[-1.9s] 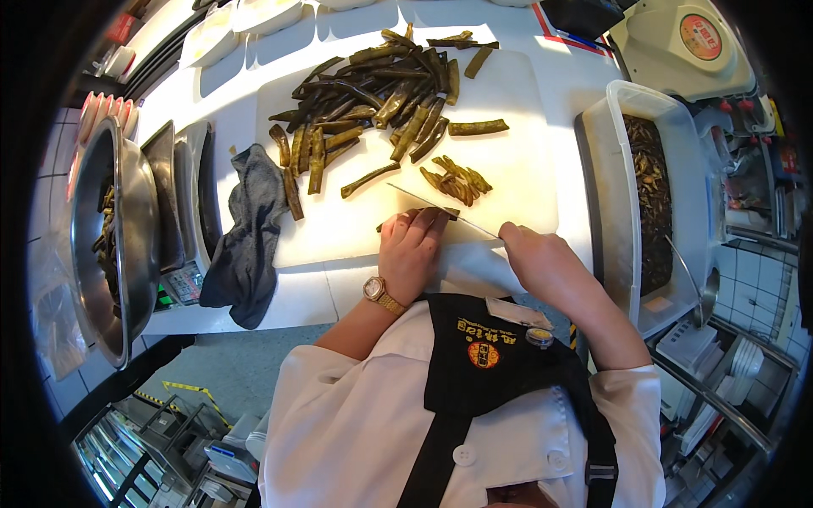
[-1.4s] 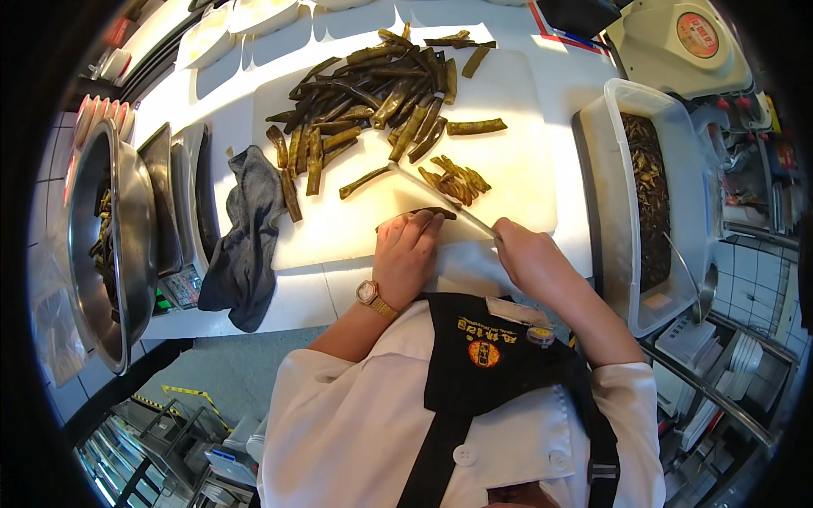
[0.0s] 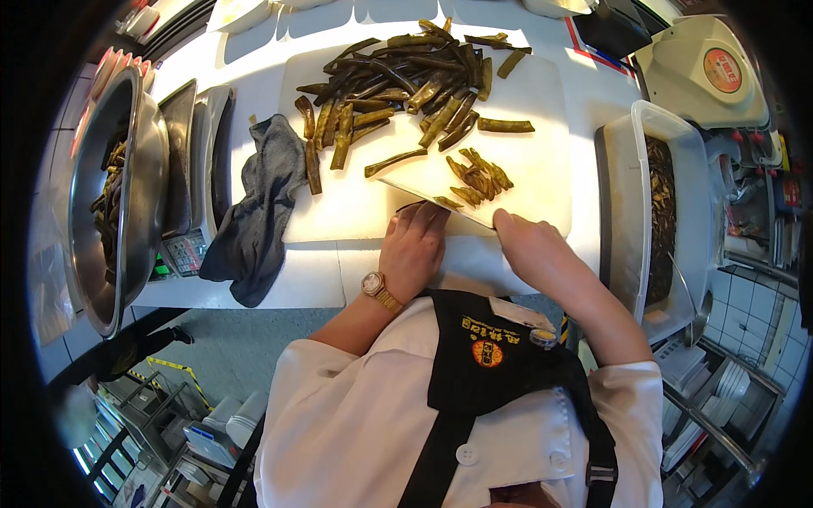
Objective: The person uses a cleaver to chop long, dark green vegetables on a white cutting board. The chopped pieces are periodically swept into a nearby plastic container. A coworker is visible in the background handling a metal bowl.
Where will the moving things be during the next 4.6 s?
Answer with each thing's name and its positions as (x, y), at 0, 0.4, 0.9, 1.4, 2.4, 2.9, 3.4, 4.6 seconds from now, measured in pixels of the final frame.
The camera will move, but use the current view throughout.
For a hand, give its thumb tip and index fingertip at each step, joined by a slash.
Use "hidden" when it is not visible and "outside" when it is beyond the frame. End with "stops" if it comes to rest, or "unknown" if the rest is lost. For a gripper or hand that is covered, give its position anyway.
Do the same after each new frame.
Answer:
cleaver: (440, 204) (439, 212) (434, 209) (431, 205) (525, 166) (505, 196) (725, 245) (530, 174)
bunch of chopped vegetable slices: (479, 177) (479, 177) (479, 177) (479, 177) (479, 177) (490, 158) hidden hidden
left hand: (438, 237)/(445, 208) (431, 239)/(436, 211) (411, 235)/(420, 208) (404, 228)/(417, 212) (441, 207)/(427, 174) (512, 171)/(479, 134) (702, 199)/(700, 186) (452, 204)/(443, 167)
right hand: (511, 241)/(511, 234) (514, 241)/(513, 235) (504, 239)/(503, 233) (497, 231)/(498, 228) (534, 222)/(537, 213) (498, 234)/(502, 230) (693, 278)/(701, 265) (538, 228)/(539, 207)

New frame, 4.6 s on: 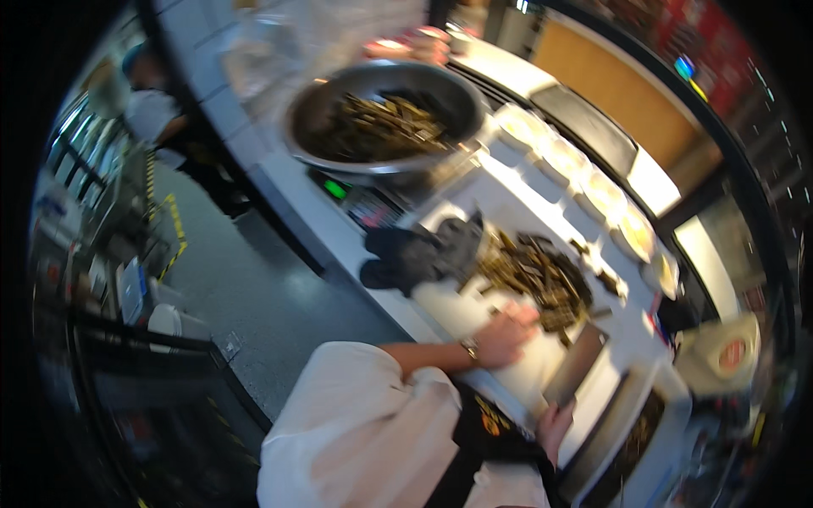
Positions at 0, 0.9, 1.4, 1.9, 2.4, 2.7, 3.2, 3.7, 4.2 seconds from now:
cleaver: (574, 368) (568, 358) (569, 353) (575, 353) (572, 352) (572, 349) (573, 353) (585, 354) (583, 353)
left hand: (519, 353)/(533, 328) (455, 274)/(447, 266) (468, 292)/(475, 269) (473, 278)/(480, 267) (471, 274)/(476, 264) (479, 276)/(474, 272) (481, 283)/(476, 280) (481, 282)/(476, 279) (476, 276)/(478, 268)
right hand: (554, 403)/(564, 391) (547, 394)/(561, 384) (553, 390)/(562, 384) (557, 385)/(563, 382) (552, 383)/(562, 377) (562, 386)/(565, 381) (557, 386)/(567, 380) (562, 385)/(572, 379) (563, 385)/(574, 379)

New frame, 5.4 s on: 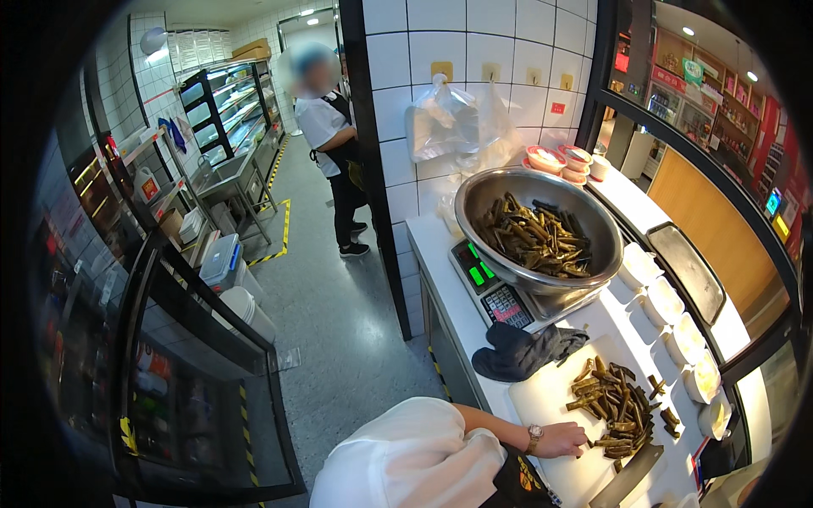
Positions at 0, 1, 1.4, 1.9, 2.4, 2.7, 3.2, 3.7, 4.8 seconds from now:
left hand: (573, 454)/(572, 451) (573, 456)/(573, 453) (572, 457)/(573, 453) (572, 455)/(574, 453) (570, 457)/(573, 454) (568, 454)/(571, 451) (575, 451)/(572, 448) (573, 452)/(574, 450) (574, 478)/(573, 474)

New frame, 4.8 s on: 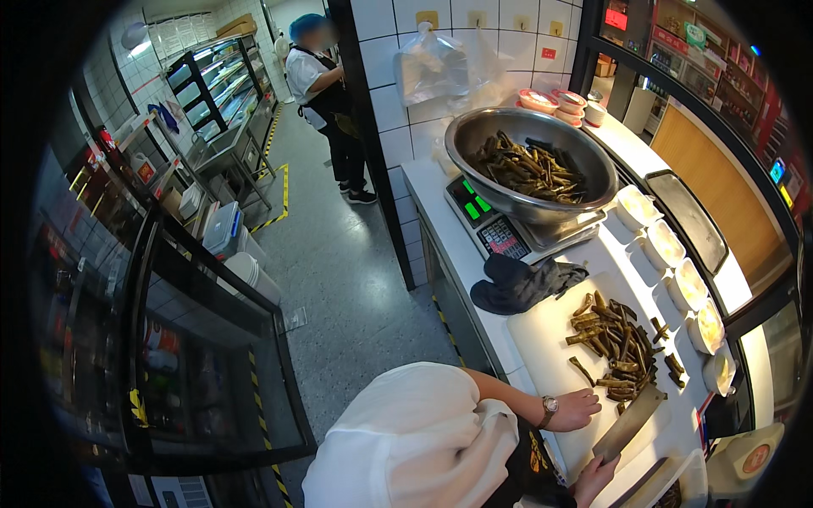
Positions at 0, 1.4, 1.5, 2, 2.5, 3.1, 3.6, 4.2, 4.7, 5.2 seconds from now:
cleaver: (628, 425) (585, 422) (584, 419) (578, 433) (584, 428) (577, 425) (577, 422) (572, 421) stops
left hand: (580, 423)/(578, 419) (558, 429)/(576, 421) (557, 430)/(574, 421) (557, 430)/(572, 422) (559, 427)/(574, 421) (558, 424)/(574, 417) (556, 421)/(575, 414) (551, 415)/(572, 408) (548, 412)/(570, 406) (559, 373)/(574, 369)
right hand: (602, 454)/(613, 450) (580, 466)/(586, 458) (580, 469)/(586, 461) (582, 481)/(587, 473) (583, 474)/(586, 469) (580, 472)/(584, 467) (578, 470)/(583, 464) (576, 471)/(579, 466) stops

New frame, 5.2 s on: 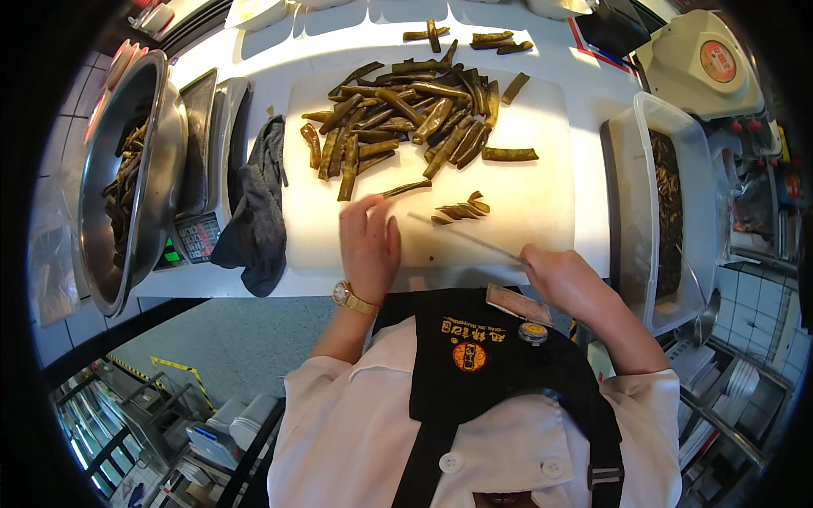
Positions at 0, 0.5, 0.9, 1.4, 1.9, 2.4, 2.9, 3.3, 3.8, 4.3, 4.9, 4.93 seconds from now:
cleaver: (469, 237) (489, 219) (468, 225) (464, 208) (447, 216) (434, 221) (430, 222) (425, 225) (553, 181) (481, 232) (480, 205) (479, 206)
long thin green vegetable strip: (401, 189) (436, 217) (439, 216) (437, 217) (427, 219) (414, 219) (413, 223) (408, 223) hidden hidden hidden hidden
wide flat green vegetable strip: (509, 154) (509, 154) (509, 154) (509, 154) (509, 154) (509, 154) (509, 154) (509, 154) (503, 154) (381, 176) (415, 223) (416, 224)
bunch of chopped vegetable slices: (462, 210) (472, 194) (472, 196) (472, 196) (472, 196) (472, 196) (472, 196) (472, 196) (472, 196) (472, 196) (471, 185) (472, 186)
left hand: (393, 223)/(398, 202) (420, 238)/(436, 216) (439, 245)/(444, 221) (440, 244)/(445, 220) (429, 245)/(439, 221) (418, 243)/(428, 219) (413, 243)/(422, 222) (410, 245)/(420, 226) (485, 178)/(489, 166) (366, 191)/(372, 173) (426, 251)/(414, 215) (432, 250)/(417, 213)
right hand: (529, 269)/(531, 262) (541, 257)/(547, 254) (539, 260)/(537, 251) (523, 247)/(521, 238) (512, 246)/(512, 241) (505, 247)/(507, 241) (497, 249)/(500, 243) (493, 250)/(497, 245) (565, 243)/(572, 236) (531, 268)/(534, 254) (529, 243)/(532, 238) (528, 243)/(532, 238)

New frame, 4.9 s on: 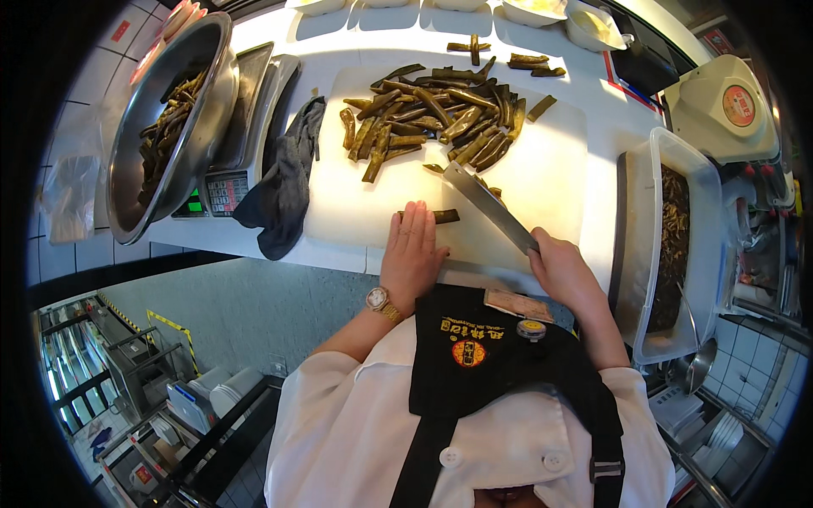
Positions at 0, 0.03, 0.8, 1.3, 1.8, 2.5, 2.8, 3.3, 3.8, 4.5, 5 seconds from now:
cleaver: (492, 210) (491, 210) (464, 212) (465, 209) (455, 217) (445, 219) (446, 212) (445, 205) (443, 204) (430, 223) (425, 221)
wide flat green vegetable strip: (429, 217) (430, 218) (431, 215) (430, 214) (429, 213) (425, 216) (426, 216) (421, 217) (416, 217) (405, 216) (402, 216)
left hand: (435, 246)/(429, 210) (441, 247)/(433, 209) (449, 244)/(448, 213) (452, 238)/(452, 208) (449, 240)/(448, 214) (443, 243)/(446, 216) (424, 239)/(435, 217) (419, 238)/(430, 217) (413, 237)/(425, 220) (405, 238)/(420, 221) (405, 238)/(416, 227)
right hand: (532, 252)/(537, 248) (532, 252)/(536, 248) (522, 251)/(521, 245) (522, 248)/(525, 242) (521, 256)/(518, 248) (511, 256)/(507, 246) (505, 250)/(504, 243) (496, 250)/(498, 243) (492, 248)/(493, 241) (491, 256)/(494, 250) (493, 252)/(490, 244)

